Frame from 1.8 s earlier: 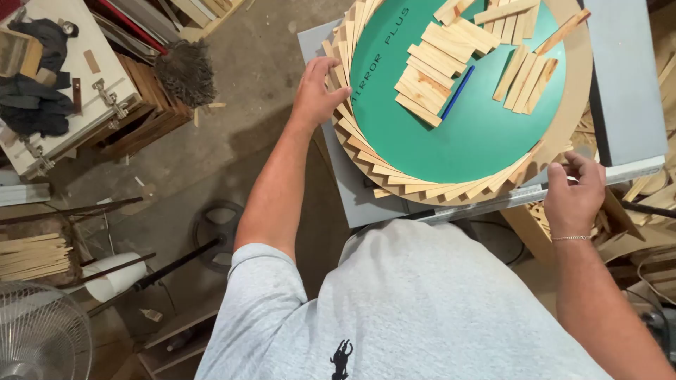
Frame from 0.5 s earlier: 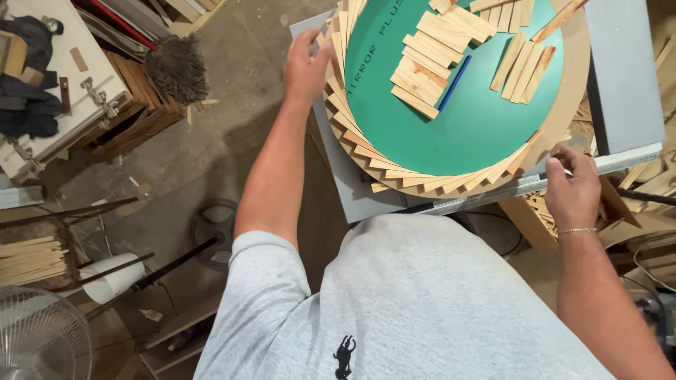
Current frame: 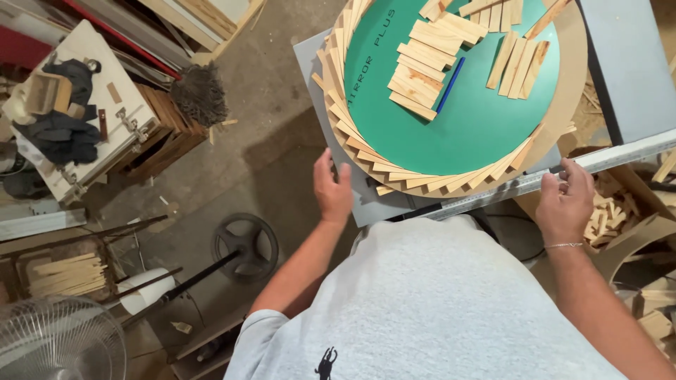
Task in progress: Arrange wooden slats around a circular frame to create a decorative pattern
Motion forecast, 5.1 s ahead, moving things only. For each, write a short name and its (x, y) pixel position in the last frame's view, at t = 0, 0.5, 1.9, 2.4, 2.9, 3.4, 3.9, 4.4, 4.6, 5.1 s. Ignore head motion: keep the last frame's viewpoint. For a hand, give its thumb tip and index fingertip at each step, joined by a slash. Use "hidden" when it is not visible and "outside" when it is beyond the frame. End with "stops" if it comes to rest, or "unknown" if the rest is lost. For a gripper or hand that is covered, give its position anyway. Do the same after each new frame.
pale wooden slat with brown streak: (534, 70) (534, 70) (554, 71) (570, 76) (602, 81) (571, 119) (562, 127) (560, 132) stops
pale wooden slat: (522, 70) (522, 70) (522, 70) (522, 70) (522, 70) (522, 70) (522, 70) (522, 70) (525, 75) (566, 105)
left hand: (343, 166)/(329, 151) (383, 185)/(363, 168) (393, 239)/(386, 233) (393, 230)/(389, 226) (395, 227)/(392, 224) (401, 221)/(398, 219) (399, 224)/(397, 222) (399, 224)/(399, 222) (398, 226)/(397, 224) (394, 231)/(392, 229)
right hand: (551, 176)/(562, 159) (552, 156)/(567, 139) (577, 41)/(575, 43) (584, 60)/(585, 44) (595, 105)/(600, 88) (566, 131)/(567, 134) (551, 137)/(555, 142) (571, 60)/(548, 52) (557, 65)/(552, 64) (575, 115)/(580, 106)

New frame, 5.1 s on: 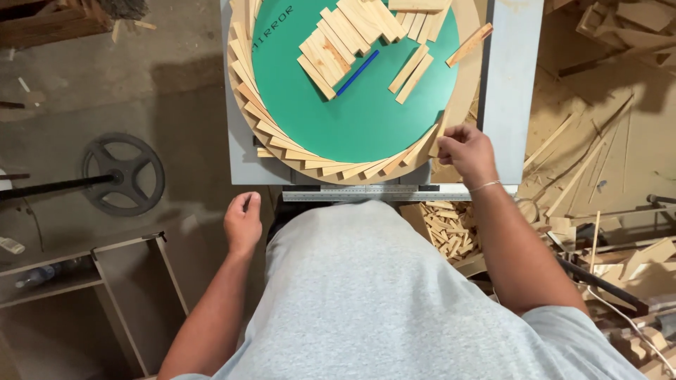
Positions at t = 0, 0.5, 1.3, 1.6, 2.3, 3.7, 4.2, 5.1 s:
pale wooden slat: (441, 133) (433, 131) (427, 142) stops
pale wooden slat: (414, 79) (414, 79) (406, 86) (415, 91) (423, 85) (445, 111) (442, 117) (441, 127)
pale wooden slat: (408, 69) (408, 69) (408, 69) (410, 77) (418, 70) (425, 66) (425, 66) (414, 73)
left hand: (256, 196)/(256, 195) (256, 191)/(256, 189) (250, 197)/(254, 197) (241, 205)/(243, 206) (225, 207)/(225, 212) (233, 203)/(230, 205) (231, 209)/(228, 210) (328, 75)/(294, 60)
right hand: (438, 141)/(445, 136) (434, 139)/(438, 133) (423, 84)/(406, 74) (424, 83)/(420, 84) (433, 73)/(430, 71) (448, 119)/(451, 120) (447, 123)/(448, 125) (428, 71)/(427, 64)

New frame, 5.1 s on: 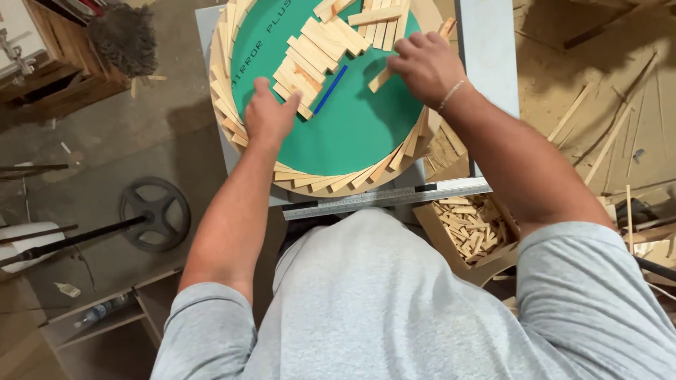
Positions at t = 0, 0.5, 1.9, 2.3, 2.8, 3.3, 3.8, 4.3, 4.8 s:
pale wooden slat: (384, 75) (438, 99) (435, 96) (421, 114) stops
left hand: (297, 92)/(265, 84) (308, 109)/(273, 82) (306, 111)/(273, 82) (308, 109)/(271, 82) (194, 126)/(194, 134) (206, 137)/(234, 155) (172, 90)/(186, 110) (169, 84)/(177, 86) (251, 105)/(273, 107)
right hand: (395, 70)/(393, 64) (439, 109)/(444, 102) (442, 120)/(441, 102) (446, 114)/(446, 94) (453, 75)/(452, 75) (447, 85)/(447, 93) (459, 115)/(461, 105) (438, 178)/(433, 181) (343, 154)/(342, 150)

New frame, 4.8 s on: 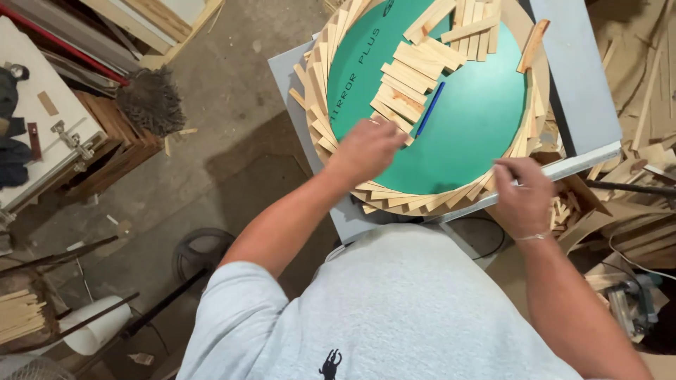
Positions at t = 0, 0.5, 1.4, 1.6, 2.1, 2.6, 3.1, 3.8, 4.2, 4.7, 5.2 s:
light pine slat: (395, 130) (375, 116) (301, 84) (304, 83) (300, 88) (302, 84) (313, 93) stops
left hand: (386, 141)/(405, 138) (406, 135)/(406, 139) (296, 66)/(282, 72) (299, 59)/(285, 69) (285, 68)/(289, 64) (281, 68)/(285, 64) (300, 76)/(304, 77) (305, 87)/(316, 87) (305, 84)/(312, 80) (309, 61)/(317, 63) (310, 66)/(318, 67)
right hand: (499, 167)/(494, 164) (456, 171)/(453, 166) (446, 184)/(442, 184) (450, 186)/(446, 186) (451, 186)/(447, 185) (453, 188)/(448, 188) stops

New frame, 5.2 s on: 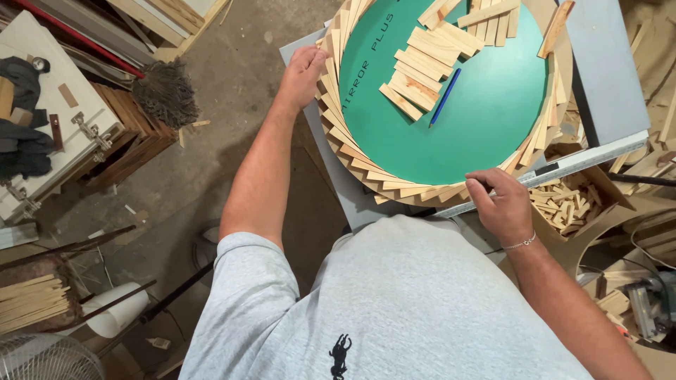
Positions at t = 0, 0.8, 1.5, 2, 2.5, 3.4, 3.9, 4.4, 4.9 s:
left hand: (321, 53)/(330, 54) (304, 45)/(314, 43) (327, 159)/(312, 139) (345, 165)/(327, 136) (374, 200)/(379, 183) (387, 207)/(386, 204) (415, 214)/(413, 206) (377, 200)/(368, 194) (375, 194)/(364, 186)
right hand: (471, 180)/(466, 179) (477, 178)/(474, 176) (567, 188)/(555, 192) (556, 188)/(545, 192) (530, 200)/(531, 191) (486, 190)/(486, 182) (443, 184)/(442, 178) (433, 191)/(437, 180) (421, 202)/(422, 183)

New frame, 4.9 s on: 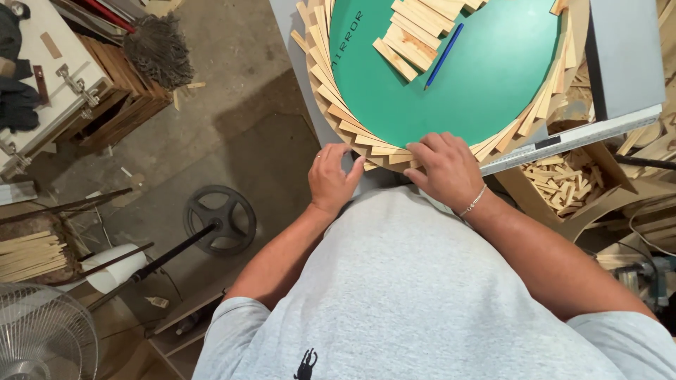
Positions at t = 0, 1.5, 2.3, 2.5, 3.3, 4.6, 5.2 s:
left hand: (363, 160)/(350, 152) (358, 161)/(346, 149) (338, 135)/(327, 123) (345, 151)/(337, 144) (399, 188)/(402, 171) (419, 200)/(429, 174) (422, 200)/(433, 174)
right hand: (408, 171)/(411, 150) (397, 162)/(404, 147) (388, 166)/(390, 141) (394, 162)/(399, 135) (422, 204)/(409, 173) (453, 189)/(455, 168) (477, 177)/(483, 159)

